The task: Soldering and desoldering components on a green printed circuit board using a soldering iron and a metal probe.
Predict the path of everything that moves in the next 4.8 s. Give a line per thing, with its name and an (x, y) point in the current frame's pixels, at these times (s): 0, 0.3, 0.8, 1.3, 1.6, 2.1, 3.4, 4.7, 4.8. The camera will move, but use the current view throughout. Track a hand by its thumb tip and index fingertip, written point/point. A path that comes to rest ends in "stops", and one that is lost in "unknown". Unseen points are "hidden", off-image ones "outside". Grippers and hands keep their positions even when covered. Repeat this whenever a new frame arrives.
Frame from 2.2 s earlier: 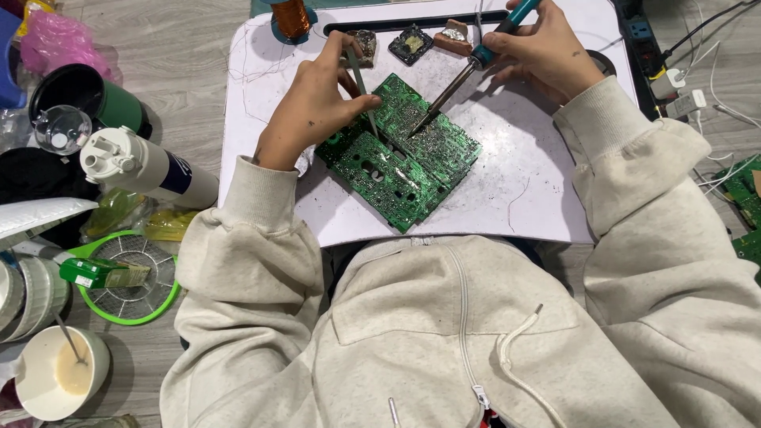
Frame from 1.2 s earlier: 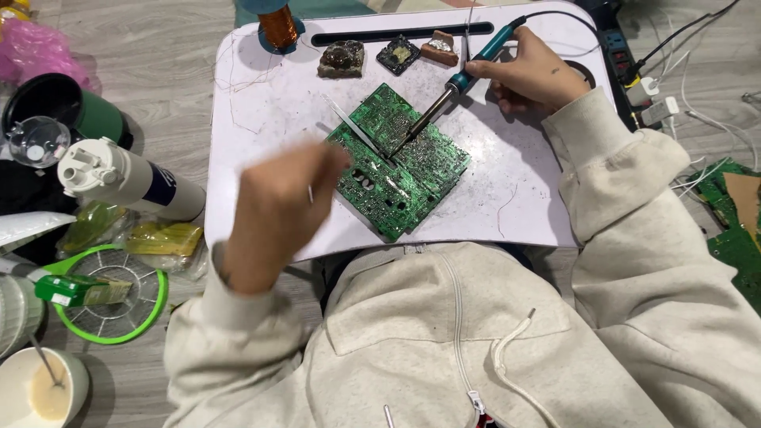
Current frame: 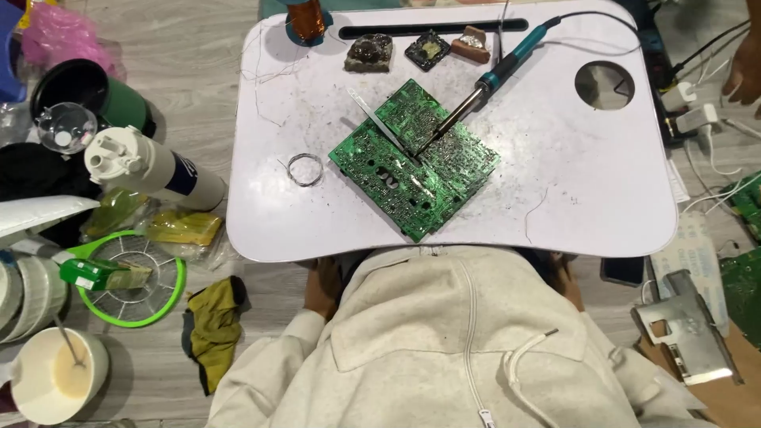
teal-handled soldering iron: (487, 84) (487, 84) (487, 84) (487, 84) (487, 84) (487, 84) outside outside outside
left hand: (337, 272)/(337, 268) (337, 280)/(337, 285) (324, 289)/(323, 293) (302, 315)/(301, 317) (331, 282)/(329, 284) (331, 277)/(330, 279) (337, 122)/(328, 83) (385, 103)/(386, 90) (388, 106)/(385, 98)
right hand: (579, 321)/(577, 318) (534, 280)/(541, 267) (523, 285)/(526, 278) (532, 290)/(536, 288) (538, 283)/(545, 284) (584, 215)/(558, 193) outside outside outside

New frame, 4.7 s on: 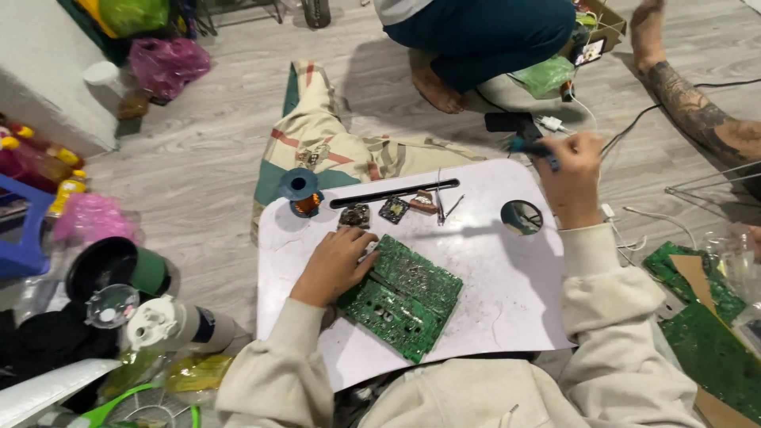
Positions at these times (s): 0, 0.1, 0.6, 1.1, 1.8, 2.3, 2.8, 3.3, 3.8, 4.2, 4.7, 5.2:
teal-handled soldering iron: (523, 146) (500, 161) (500, 194) (485, 225) (477, 234) (483, 234) (490, 228) (487, 234) (489, 232) (490, 229) (495, 233) (489, 227)
metal tweezers: (383, 281) (383, 281) (378, 267) (382, 260) (380, 263) (385, 263) (385, 266) (392, 261) (393, 262) (394, 261) (388, 258) (388, 256)
left hand: (375, 253)/(376, 241) (377, 258)/(375, 249) (373, 259)/(372, 252) (379, 247)/(378, 238) (380, 251)/(384, 244) stops
right hand: (536, 155)/(541, 141) (512, 162)/(515, 152) (520, 186)/(531, 167) (487, 201)/(519, 179) (464, 221)/(459, 221) (474, 218)/(464, 223) (484, 211)/(472, 223) (481, 218)/(474, 228) (485, 215)/(479, 226) (484, 212)/(480, 224) (486, 217)/(477, 225) (482, 210)/(470, 217)

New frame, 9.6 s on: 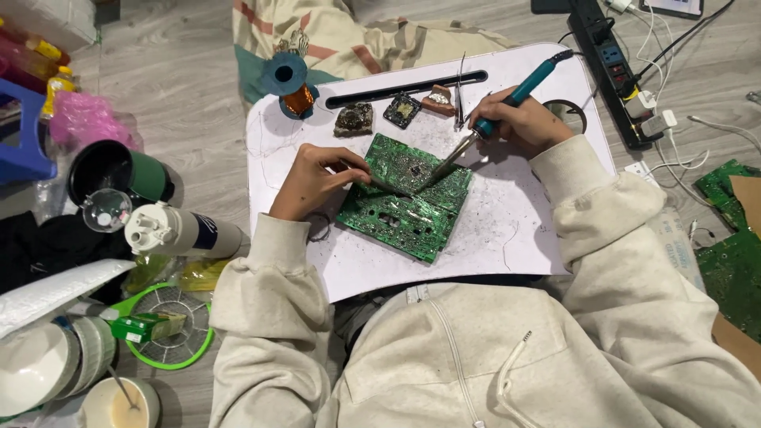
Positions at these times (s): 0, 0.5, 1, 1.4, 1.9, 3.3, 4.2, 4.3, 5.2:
right hand: (481, 111)/(473, 125) (481, 112)/(472, 124) (486, 112)/(476, 125) (483, 117)/(475, 125) (483, 126)/(472, 134) (484, 122)/(474, 132) (487, 118)/(475, 127) (491, 118)/(477, 127) (495, 105)/(486, 116)

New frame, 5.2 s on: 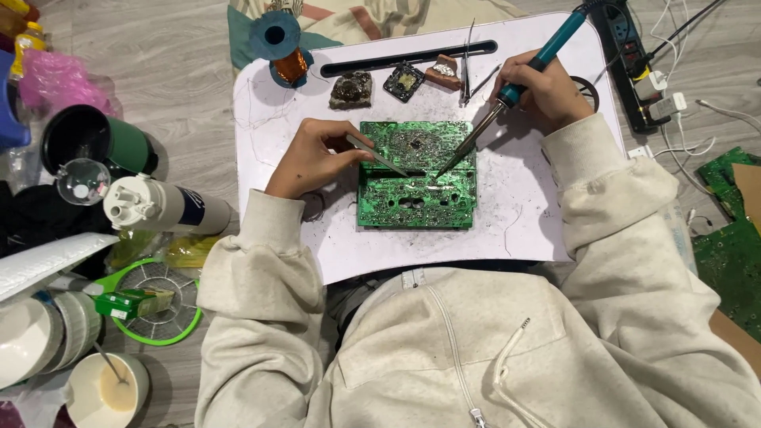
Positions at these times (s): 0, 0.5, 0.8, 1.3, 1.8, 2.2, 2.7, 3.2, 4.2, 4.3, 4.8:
green printed circuit board: (416, 175) (419, 169) (416, 177) (416, 178) (418, 173) (417, 183) (417, 182) (418, 191) (425, 185) stops
left hand: (370, 159)/(372, 148) (369, 160)/(370, 149) (371, 162)/(366, 154) (368, 160)/(368, 151) (369, 165)/(368, 155) (368, 167)/(366, 160) (362, 166)/(366, 157) (373, 173)/(364, 166) (374, 163)/(361, 157) (374, 159)/(364, 153) (385, 161)/(388, 150)
right hand: (508, 76)/(497, 89) (506, 90)/(496, 101) (506, 86)/(493, 93) (504, 84)/(486, 82) (508, 83)/(490, 85) (507, 82)/(488, 88) (504, 89)/(486, 93) (501, 90)/(482, 88) (510, 91)/(491, 85) stops

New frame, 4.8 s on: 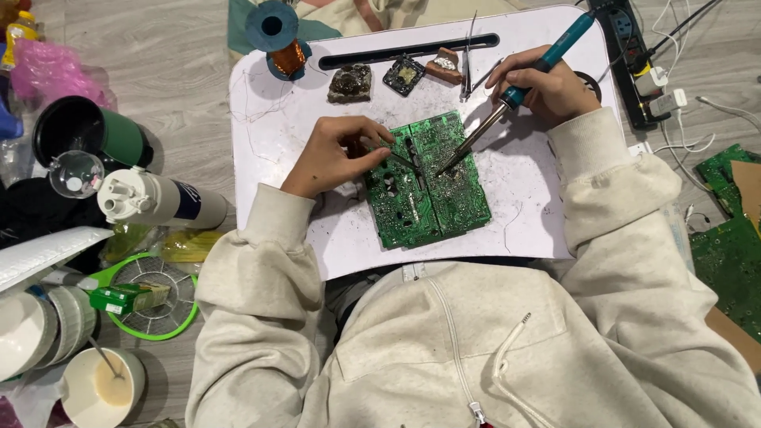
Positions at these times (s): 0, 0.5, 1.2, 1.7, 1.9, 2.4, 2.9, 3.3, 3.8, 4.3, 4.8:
green printed circuit board: (424, 181) (424, 181) (428, 183) (421, 176) (422, 175) (426, 180) (421, 171) (423, 177) (422, 168) (423, 176) (420, 165)
left hand: (385, 157)/(388, 146) (394, 159)/(388, 156) (400, 161)/(394, 153) (393, 157)/(388, 150) (391, 157)/(387, 151) (393, 157)/(386, 150) (387, 151)/(384, 145) (390, 156)/(383, 152) (384, 149)/(383, 142) (389, 156)/(375, 149) (383, 149)/(376, 141)
right hand: (513, 86)/(492, 81) (510, 84)/(492, 87) (507, 86)/(490, 87) (508, 83)/(496, 90) (510, 85)/(494, 92) (512, 86)/(497, 97) (506, 83)/(493, 91) (510, 86)/(495, 97) (511, 80)/(494, 87) stops

